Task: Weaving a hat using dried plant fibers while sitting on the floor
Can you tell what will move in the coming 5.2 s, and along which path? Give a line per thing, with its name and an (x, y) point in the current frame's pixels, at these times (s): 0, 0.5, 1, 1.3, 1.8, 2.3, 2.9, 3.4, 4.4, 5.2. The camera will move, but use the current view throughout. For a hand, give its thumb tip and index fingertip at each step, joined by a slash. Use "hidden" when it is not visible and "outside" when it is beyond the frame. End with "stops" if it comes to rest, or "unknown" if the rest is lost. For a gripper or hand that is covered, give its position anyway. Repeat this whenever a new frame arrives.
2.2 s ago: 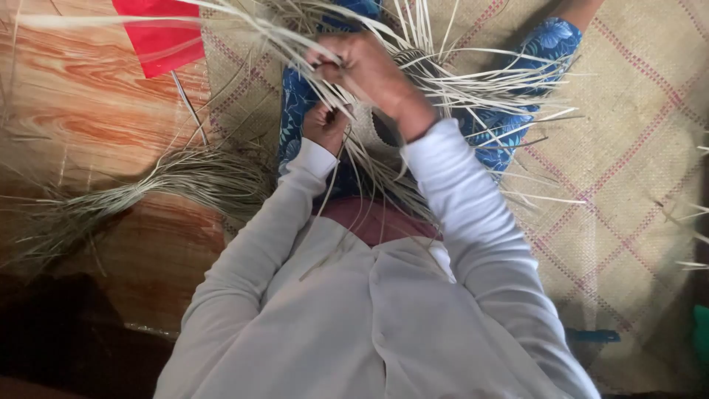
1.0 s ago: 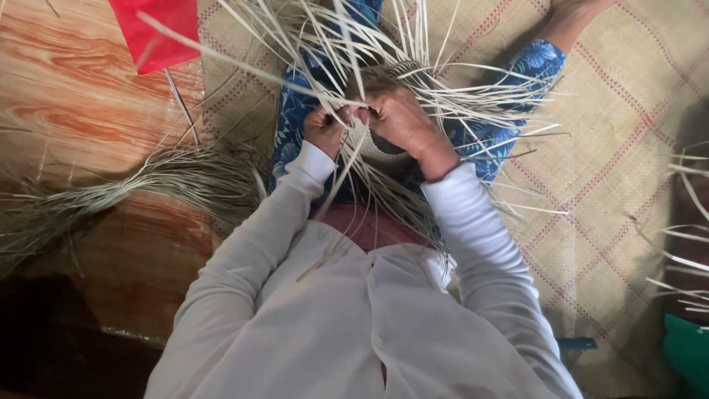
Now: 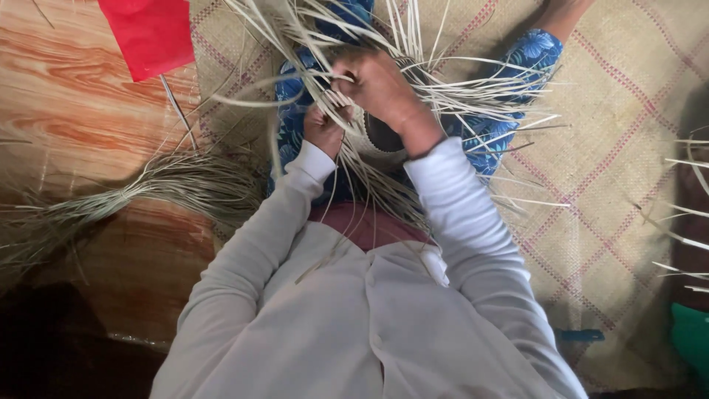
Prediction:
left hand: (350, 111)/(347, 106) (331, 103)/(339, 96) (351, 109)/(344, 95) (352, 110)/(344, 106) (358, 108)/(352, 108) (353, 108)/(351, 95) (355, 102)/(352, 94) (357, 106)/(352, 95) (363, 104)/(354, 104) (363, 104)/(359, 98)
right hand: (336, 83)/(333, 78) (361, 110)/(348, 114) (358, 84)/(355, 81) (360, 110)/(356, 117) (358, 117)/(369, 104) (381, 78)/(370, 77) (337, 16)/(346, 34) (361, 90)/(360, 93) (384, 138)/(372, 134) (364, 62)/(356, 57)

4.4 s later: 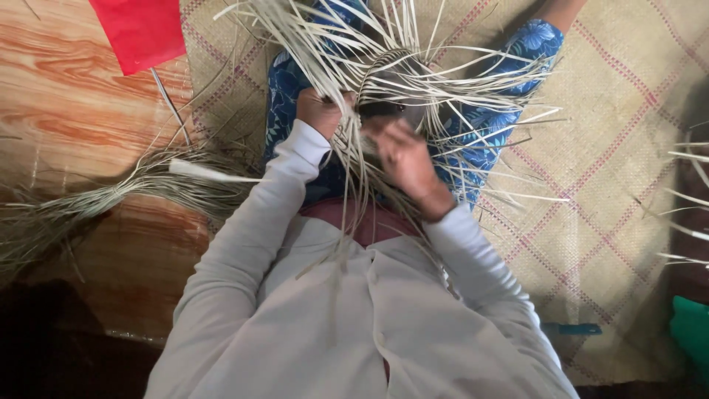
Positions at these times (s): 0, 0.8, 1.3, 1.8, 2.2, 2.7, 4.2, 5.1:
partly woven straw hat on a dark mold: (388, 106) (385, 107) (381, 108) (385, 110) (386, 115) (392, 112) (359, 116) (364, 117)
left hand: (354, 99)/(345, 99) (354, 99)/(349, 93) (350, 98)/(345, 86) (356, 95)/(343, 90) (353, 98)/(348, 91) (350, 102)/(345, 95) (317, 115)/(319, 116) (317, 115)/(320, 109)
right hand: (376, 134)/(363, 131) (354, 56)/(346, 51) (364, 48)/(381, 65) (382, 181)/(390, 193) (351, 92)/(351, 84) (272, 165)/(268, 176) (333, 94)/(321, 73) (318, 96)/(313, 86)

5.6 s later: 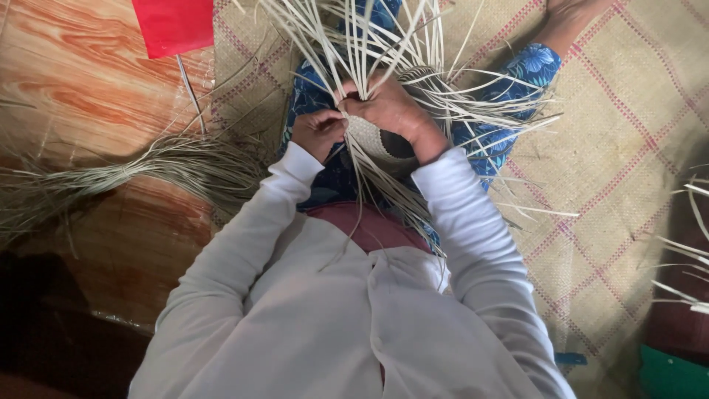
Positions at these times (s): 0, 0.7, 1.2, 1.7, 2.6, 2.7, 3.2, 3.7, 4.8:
right hand: (348, 105)/(339, 101) (337, 91)/(335, 84) (363, 120)/(360, 115) (347, 107)/(346, 102) (351, 104)/(348, 92) (358, 111)/(355, 95) (360, 103)/(352, 94) (358, 94)/(356, 92) (354, 117)/(350, 113)

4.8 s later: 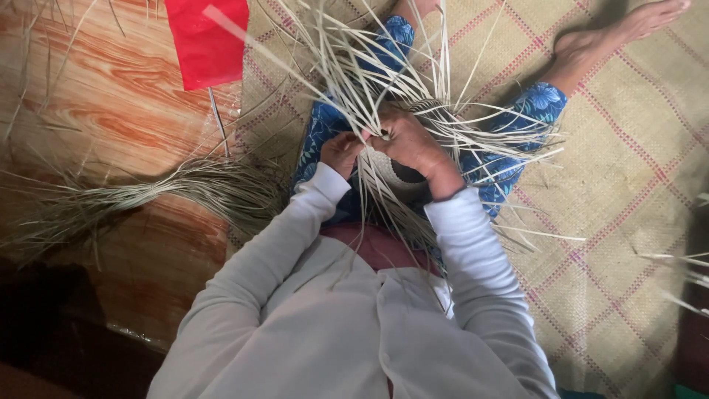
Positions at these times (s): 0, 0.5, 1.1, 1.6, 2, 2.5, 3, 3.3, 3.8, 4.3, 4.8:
left hand: (365, 140)/(360, 140) (366, 140)/(361, 138) (371, 139)/(369, 140) (370, 140)/(370, 137) (365, 139)/(365, 140) (368, 143)/(371, 139) (369, 139)/(370, 124) (373, 139)/(373, 126) (374, 145)/(375, 132) (380, 136)/(378, 125) (374, 142)/(377, 132)
right hand: (369, 139)/(366, 136) (363, 133)/(370, 134) (375, 130)/(372, 127) (373, 123)/(372, 122) (374, 141)/(396, 154) (366, 121)/(370, 118) (378, 141)/(375, 131) (382, 129)/(375, 121) (381, 122)/(380, 125) (387, 138)/(386, 135) (383, 124)/(377, 121)

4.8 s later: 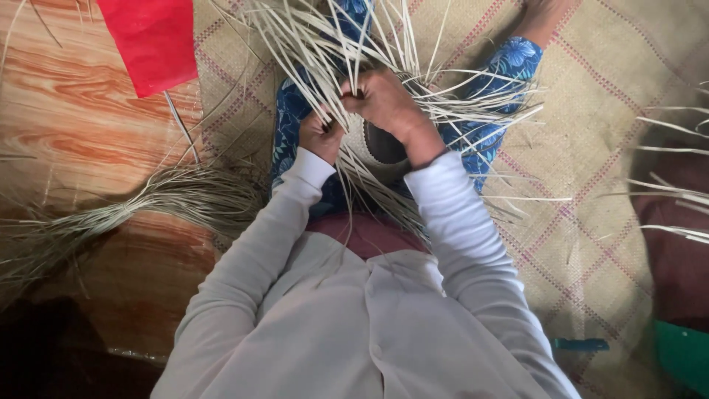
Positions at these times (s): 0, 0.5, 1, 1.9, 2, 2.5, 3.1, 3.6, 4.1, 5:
partly woven straw hat on a dark mold: (383, 131) (388, 129) (389, 127) (387, 126) (386, 125) (387, 123) (388, 123) (391, 122) (394, 120) (397, 120)
left hand: (342, 122)/(343, 111) (347, 116)/(351, 107) (353, 112)/(353, 108) (351, 115)/(344, 101) (352, 114)/(346, 102) (351, 117)/(348, 98) (355, 108)/(354, 102) (355, 105)/(355, 93) (355, 104)/(357, 95) (353, 105)/(353, 101)
right hand: (345, 102)/(339, 100) (357, 105)/(353, 104) (360, 105)/(359, 104) (355, 98)/(354, 93) (357, 97)/(355, 94) (360, 96)/(362, 99) (372, 109)/(363, 111) (368, 80)/(368, 83) (379, 110)/(378, 107) (385, 133)/(377, 132)

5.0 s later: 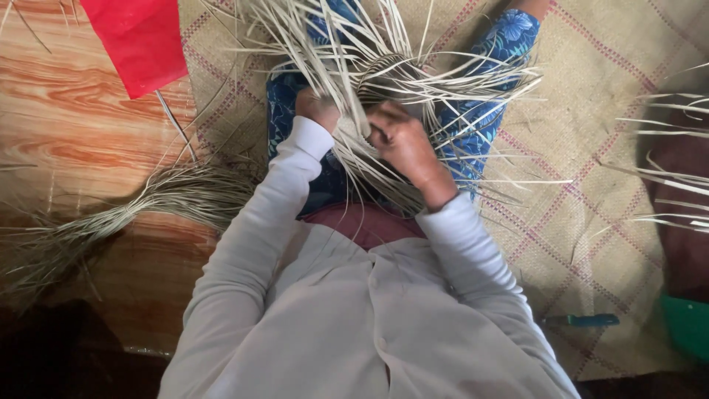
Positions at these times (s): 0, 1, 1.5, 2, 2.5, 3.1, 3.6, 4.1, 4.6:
left hand: (341, 101)/(341, 97) (339, 97)/(340, 91) (347, 100)/(342, 96) (358, 100)/(346, 95) (351, 103)/(346, 95) (232, 6)/(233, 6) (343, 116)/(330, 110) (349, 104)/(342, 108) (346, 113)/(345, 104)

